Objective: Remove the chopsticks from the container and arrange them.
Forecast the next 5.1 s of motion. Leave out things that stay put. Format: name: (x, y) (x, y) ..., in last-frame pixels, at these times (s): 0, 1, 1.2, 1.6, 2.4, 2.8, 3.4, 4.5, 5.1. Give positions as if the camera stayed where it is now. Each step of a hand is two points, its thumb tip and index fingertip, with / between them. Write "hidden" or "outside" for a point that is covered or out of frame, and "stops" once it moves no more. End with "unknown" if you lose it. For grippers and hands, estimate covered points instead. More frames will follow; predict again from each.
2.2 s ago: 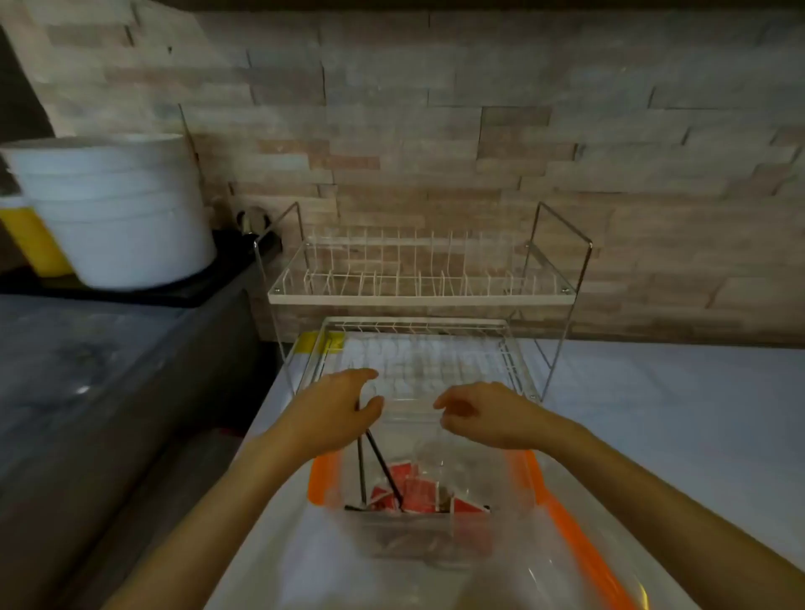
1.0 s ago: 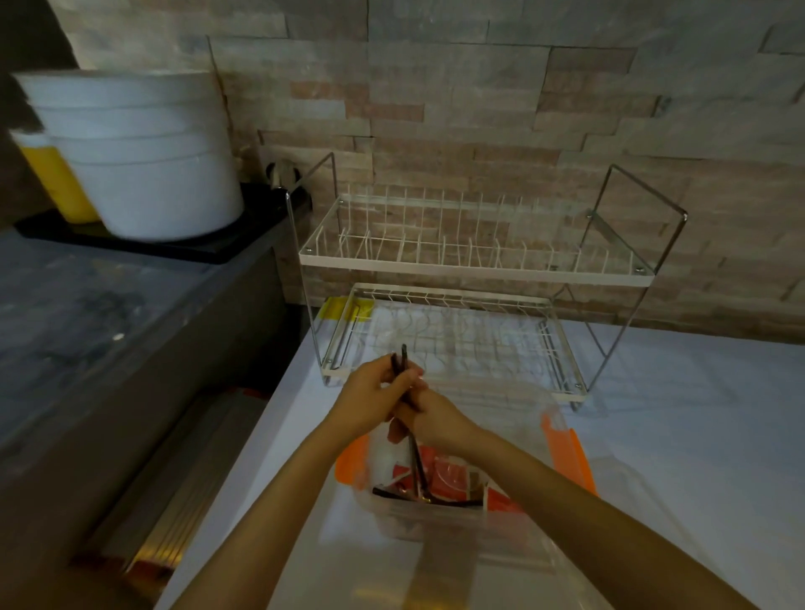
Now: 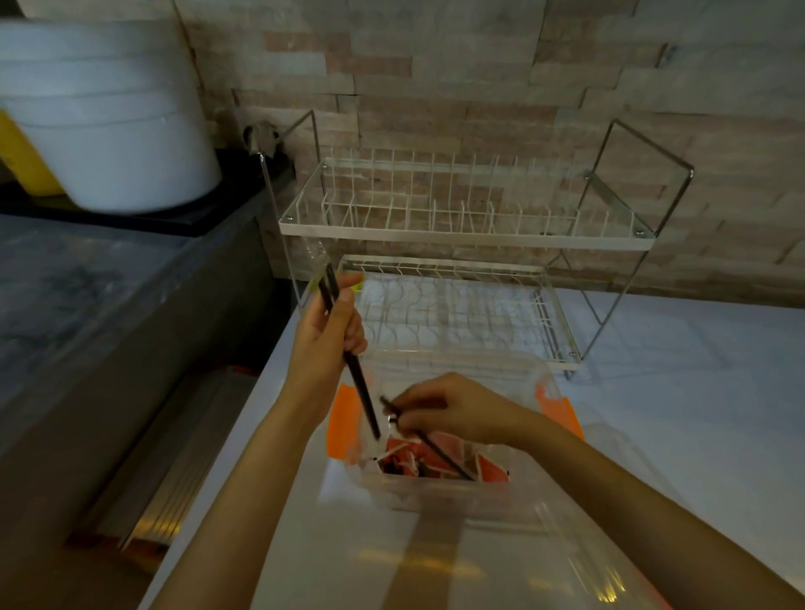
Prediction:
bundle of black chopsticks: (352, 355) (442, 373) (440, 378) (427, 395) (431, 371) (409, 348) (403, 353) (403, 354) (392, 340)
small clear plastic cup: (467, 415) (467, 415) (467, 415) (467, 415) (467, 415) (467, 415) (469, 413) (487, 427) hidden
left hand: (347, 290)/(367, 278) (453, 340)/(478, 351) (451, 331)/(477, 342) (472, 344)/(472, 356) (454, 357)/(449, 388) (420, 329)/(419, 365) (411, 333)/(410, 369) (409, 334)/(412, 371) (396, 323)/(400, 362)
right hand: (398, 417)/(383, 410) (486, 261)/(449, 254) (461, 285)/(429, 273) (444, 300)/(425, 277) (488, 291)/(473, 276) (469, 397)/(455, 385) (476, 427)/(469, 428) (471, 431)/(469, 406) (471, 479)/(397, 421)

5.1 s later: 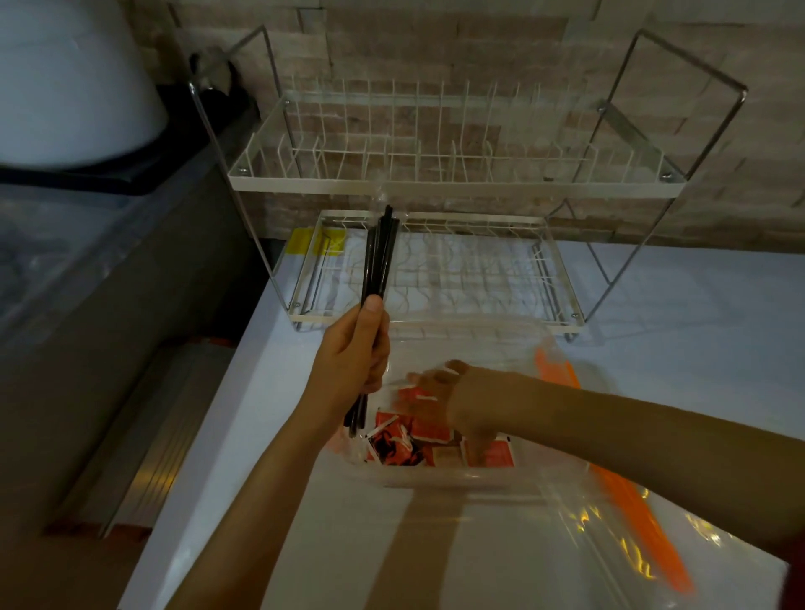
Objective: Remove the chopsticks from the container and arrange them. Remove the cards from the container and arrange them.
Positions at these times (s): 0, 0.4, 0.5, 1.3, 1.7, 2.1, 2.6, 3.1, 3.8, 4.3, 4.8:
bundle of black chopsticks: (372, 317) (372, 315) (374, 315) (373, 315) (365, 315) (368, 317) (365, 318) (372, 319) (458, 427) (464, 457) (459, 445)
stack of red card-like packets: (421, 435) (421, 439) (422, 440) (419, 442) (400, 424) (402, 433) (392, 427) (408, 423) (412, 396) stops
left hand: (377, 297)/(383, 342) (379, 298)/(385, 341) (380, 298)/(384, 342) (377, 300)/(385, 342) (370, 298)/(380, 340) (371, 298)/(382, 341) (370, 298)/(380, 342) (378, 303)/(387, 345) (471, 438)/(469, 440) (446, 451)/(447, 452) (462, 403)/(459, 371)
right hand: (465, 453)/(385, 396) (457, 456)/(385, 397) (456, 456)/(393, 398) (436, 452)/(413, 420) (393, 405)/(404, 397) (392, 405)/(404, 374) (403, 454)/(369, 434) (393, 408)/(375, 388) (504, 416)/(480, 406) (505, 454)/(492, 445) (490, 402)/(475, 381)

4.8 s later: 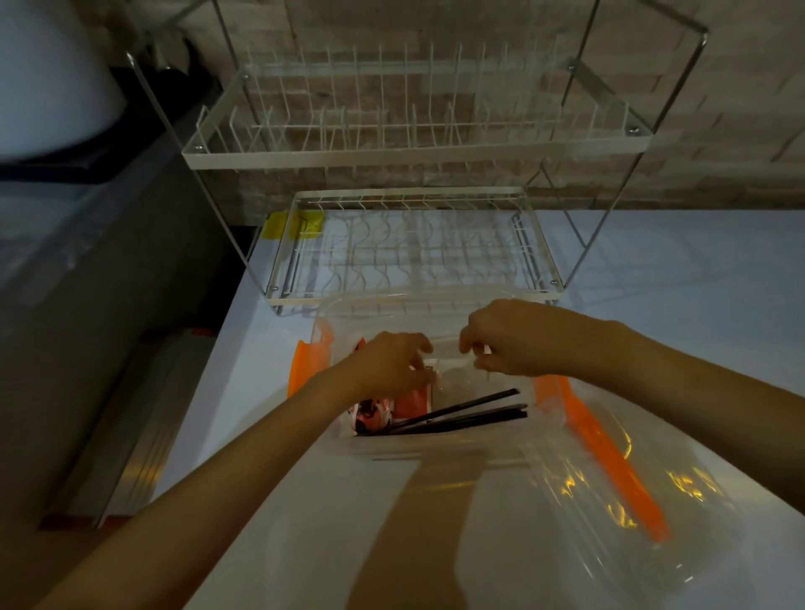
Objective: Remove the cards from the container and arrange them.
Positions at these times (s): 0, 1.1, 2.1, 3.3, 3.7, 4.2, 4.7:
stack of red card-like packets: (395, 401) (396, 390) (390, 391) (413, 356) (417, 356) (419, 351) (423, 335)
left hand: (442, 374)/(439, 343) (376, 377)/(384, 353) (375, 406)/(381, 355) (375, 402)/(384, 347) (372, 404)/(387, 362) (381, 388)/(384, 370) (384, 384)/(383, 358)
right hand: (469, 370)/(455, 351) (419, 359)/(413, 349) (395, 401)/(399, 366) (427, 345)/(432, 320) (423, 350)/(432, 328) (432, 346)/(433, 325) (437, 331)/(439, 308)

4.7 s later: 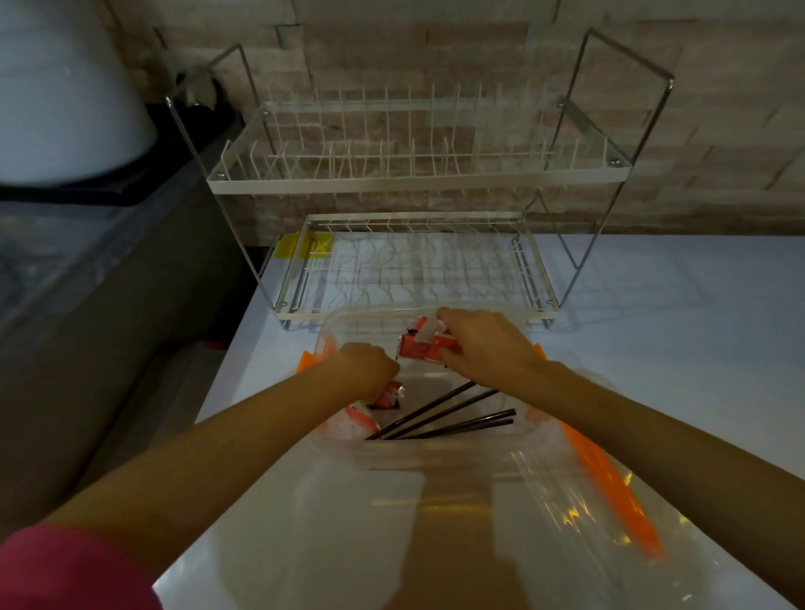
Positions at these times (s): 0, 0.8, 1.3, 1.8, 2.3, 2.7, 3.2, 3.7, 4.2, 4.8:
stack of red card-like packets: (421, 348) (433, 336) (433, 338) (433, 330) (432, 318) (421, 333) (416, 336) (414, 335) (416, 328) (411, 333)
left hand: (384, 396)/(384, 371) (360, 435)/(367, 397) (367, 407)/(370, 394) (407, 362)/(381, 368) (407, 315)/(424, 299) (422, 324)/(432, 304) (421, 328)/(429, 311) (417, 329)/(422, 314) (400, 326)/(406, 317) (409, 322)/(418, 314)
right hand: (434, 345)/(437, 324) (438, 340)/(444, 320) (435, 342)/(443, 319) (443, 327)/(450, 311) (458, 318)/(457, 303) (433, 333)/(432, 328) (440, 332)/(442, 317) (442, 323)/(447, 320) (467, 300)/(453, 290) (437, 315)/(436, 321)

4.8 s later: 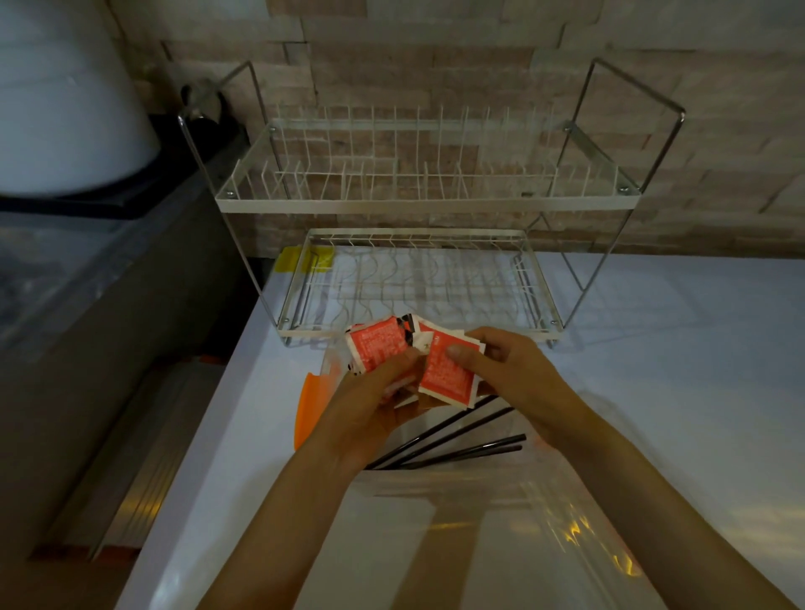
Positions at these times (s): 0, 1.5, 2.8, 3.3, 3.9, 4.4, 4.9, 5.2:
stack of red card-like packets: (420, 357) (424, 359) (434, 348) (424, 351) (415, 330) (415, 336) (415, 344) (418, 347)
left hand: (418, 346)/(428, 339) (422, 349)/(431, 330) (421, 341)/(425, 316) (406, 330)/(415, 315) (409, 329)/(403, 297) (376, 323)/(395, 300) (395, 323)/(434, 317) (424, 336)/(443, 326)
right hand: (446, 339)/(446, 345) (438, 333)/(453, 329) (449, 317)/(445, 297) (442, 322)/(438, 309) (444, 308)/(440, 307) (447, 314)/(447, 310) (434, 319)/(428, 312) (429, 319)/(437, 308)

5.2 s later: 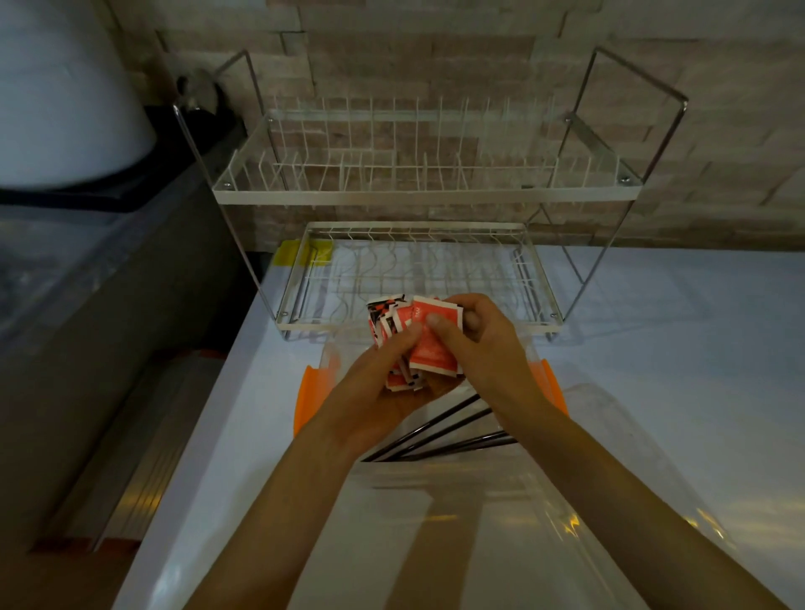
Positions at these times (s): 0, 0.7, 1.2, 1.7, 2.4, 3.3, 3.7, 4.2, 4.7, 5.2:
stack of red card-like packets: (418, 340) (422, 360) (419, 361) (423, 355) (418, 359) (389, 353) (393, 355) (396, 350) (377, 382) (371, 398)
left hand: (424, 329)/(443, 319) (447, 364)/(457, 347) (452, 345)/(457, 337) (441, 350)/(459, 341) (446, 362)/(454, 345) (391, 351)/(401, 327) (392, 353)/(393, 329) (386, 340)/(384, 317) (331, 342)/(330, 321) (333, 345)/(331, 321)
right hand: (429, 312)/(437, 301) (417, 296)/(388, 281) (395, 355)/(391, 275) (405, 403)/(393, 301) (400, 413)/(387, 294) (392, 358)/(398, 299) (391, 347)/(383, 343) (389, 335)/(377, 340) (375, 373)/(371, 383) (374, 397)/(375, 394)

